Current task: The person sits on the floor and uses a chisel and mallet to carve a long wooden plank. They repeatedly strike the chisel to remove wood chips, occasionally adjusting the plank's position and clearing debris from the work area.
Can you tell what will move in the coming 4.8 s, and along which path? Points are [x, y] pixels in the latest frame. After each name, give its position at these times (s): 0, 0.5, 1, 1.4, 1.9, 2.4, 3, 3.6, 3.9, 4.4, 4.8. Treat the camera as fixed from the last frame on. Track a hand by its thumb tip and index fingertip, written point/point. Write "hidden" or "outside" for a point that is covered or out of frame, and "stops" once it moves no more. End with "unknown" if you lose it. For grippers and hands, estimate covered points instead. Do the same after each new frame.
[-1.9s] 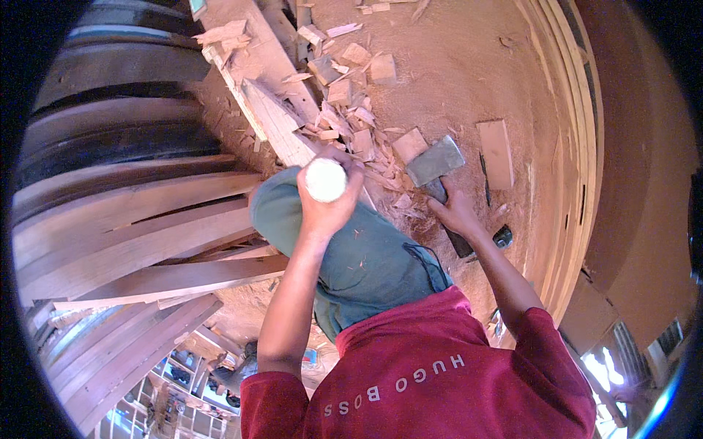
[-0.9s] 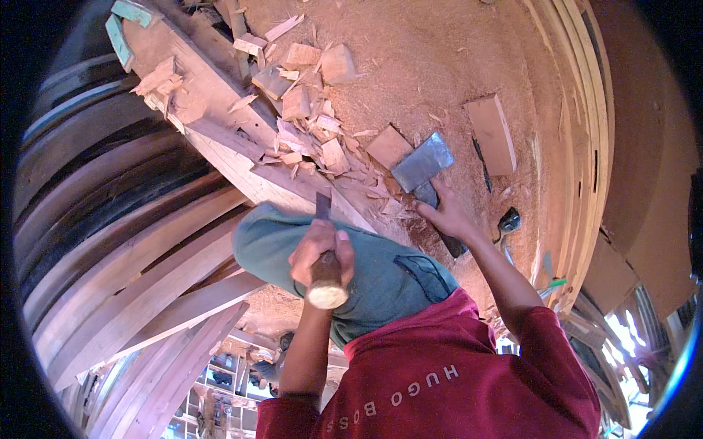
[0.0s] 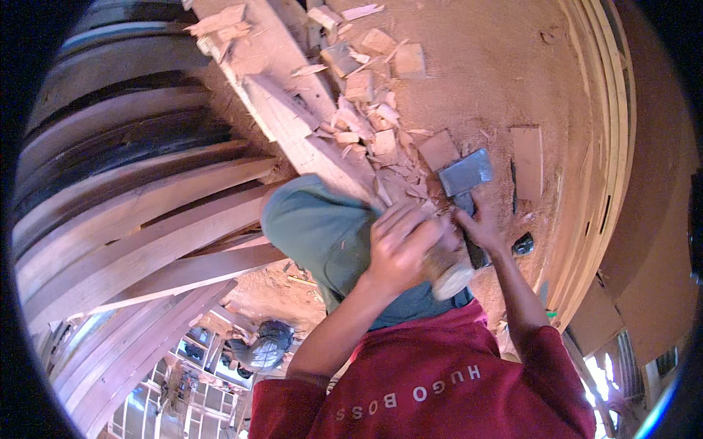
wooden-handled chisel: [423, 244] [417, 220] [411, 227] [398, 238] [406, 229] [410, 227] [392, 233] [399, 226] [395, 221] [384, 222] [374, 224]
short-handled steel hatchet used as a mallet: [466, 187] [511, 193] [564, 326] [487, 320] [506, 314] [547, 353] [481, 314] [514, 317] [510, 311] [496, 349] [442, 278]
left hand: [446, 234]/[442, 223] [455, 203]/[437, 213] [437, 222]/[428, 218] [424, 219]/[407, 224] [437, 228]/[427, 225] [435, 225]/[425, 219] [423, 220]/[403, 227] [430, 224]/[419, 219] [428, 213]/[412, 212] [413, 204]/[395, 215] [404, 203]/[390, 218]
right hand: [455, 210]/[464, 193] [479, 218]/[491, 212] [505, 289]/[516, 277] [474, 299]/[480, 269] [469, 303]/[481, 294] [509, 312]/[521, 306] [469, 303]/[466, 284] [475, 299]/[489, 288] [470, 285]/[480, 270] [456, 292]/[463, 265] [451, 292]/[453, 259]

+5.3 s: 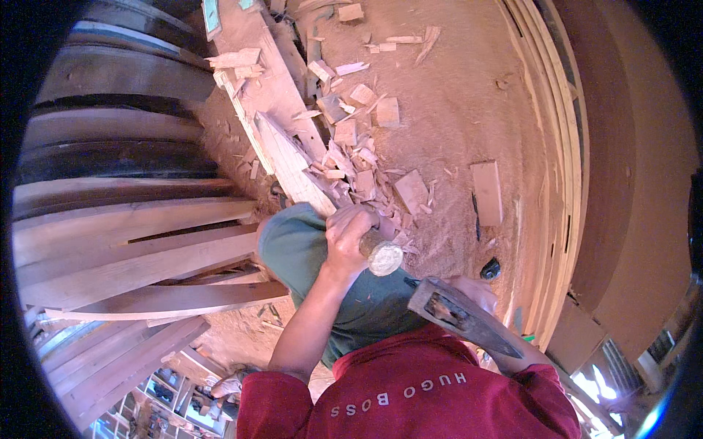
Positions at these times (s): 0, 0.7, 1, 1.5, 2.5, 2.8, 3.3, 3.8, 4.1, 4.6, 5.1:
wooden-handled chisel: [366, 236] [354, 235] [349, 232] [391, 257] [377, 247] [381, 248] [381, 245] [366, 216] [362, 221] [349, 215] [342, 204]
short-handled steel hatchet used as a mallet: [459, 314] [431, 319] [401, 295] [480, 297] [463, 346] [476, 321] [487, 283] [479, 259] [466, 267] [429, 284] [415, 248]
left hand: [393, 223]/[378, 228] [377, 214]/[364, 226] [375, 217]/[361, 226] [418, 250]/[402, 250] [402, 238]/[391, 239] [402, 235]/[391, 239] [405, 230]/[390, 231] [393, 208]/[376, 207] [387, 212]/[372, 211] [379, 211]/[363, 211] [373, 197]/[357, 203]
right hand: [435, 309]/[437, 285] [422, 292]/[414, 267] [418, 298]/[410, 274] [449, 299]/[454, 286] [440, 312]/[435, 294] [446, 308]/[447, 279] [449, 283]/[452, 264] [438, 269]/[447, 252] [439, 272]/[439, 243] [417, 284]/[420, 258] [417, 271]/[420, 247]

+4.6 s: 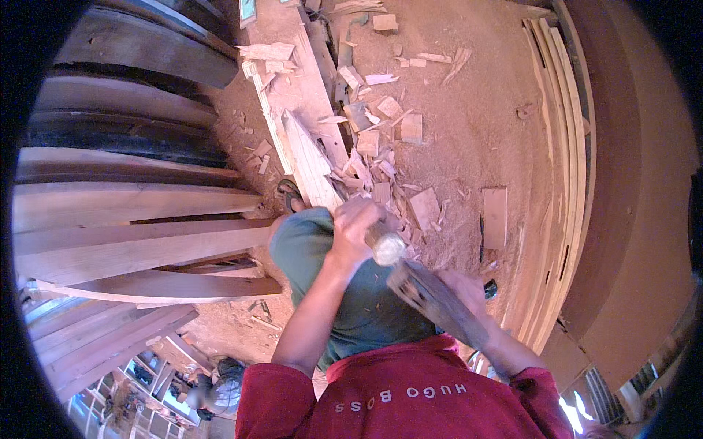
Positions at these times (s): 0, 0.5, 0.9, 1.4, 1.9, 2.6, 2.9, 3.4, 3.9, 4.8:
wooden-handled chisel: [369, 226] [364, 215] [353, 225] [369, 213] [372, 213] [355, 201] [353, 203] [371, 213] [373, 232] [285, 186]
short-handled steel hatchet used as a mallet: [437, 301] [428, 265] [427, 282] [492, 282] [484, 322] [415, 251] [418, 256] [488, 289] [458, 284] [466, 234]
left hand: [399, 226]/[383, 225] [394, 211]/[379, 216] [385, 219]/[368, 224] [399, 208]/[383, 207] [397, 208]/[384, 207] [380, 194]/[365, 198] [382, 197]/[365, 202] [401, 214]/[387, 209] [400, 230]/[387, 227] [301, 167]/[286, 168]
right hand: [425, 299]/[431, 275] [427, 287]/[434, 265] [418, 292]/[422, 272] [444, 281]/[445, 267] [436, 291]/[442, 264] [421, 274]/[427, 253] [425, 269]/[424, 243] [433, 289]/[439, 276] [431, 283]/[435, 263] [441, 254]/[446, 238]

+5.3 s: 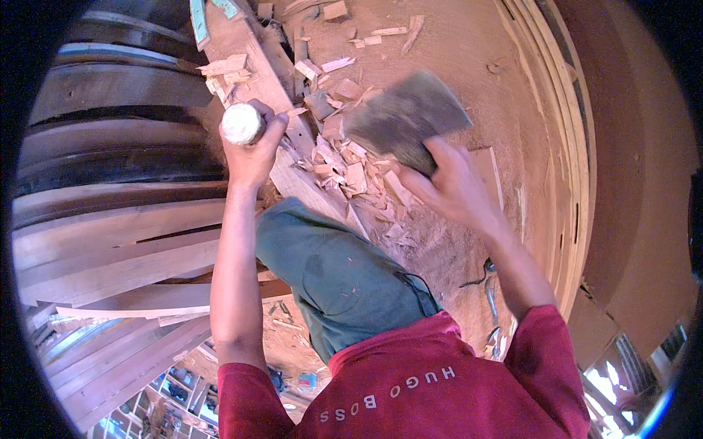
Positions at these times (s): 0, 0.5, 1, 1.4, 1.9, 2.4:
wooden-handled chisel: [253, 132] [259, 149] [258, 135] [256, 123] [257, 129] [275, 148]
short-handled steel hatchet used as a mallet: [410, 130] [279, 107] [245, 83] [292, 42] [303, 74] [286, 106]
left hand: [285, 116]/[274, 126] [287, 139]/[277, 120] [243, 114]/[225, 95] [287, 112]/[275, 103] [288, 114]/[280, 97] [300, 132]/[294, 121]
right hand: [400, 171]/[418, 160] [330, 149]/[329, 111] [304, 153]/[307, 105] [321, 111]/[322, 64] [315, 137]/[326, 101] [322, 149]/[338, 118]

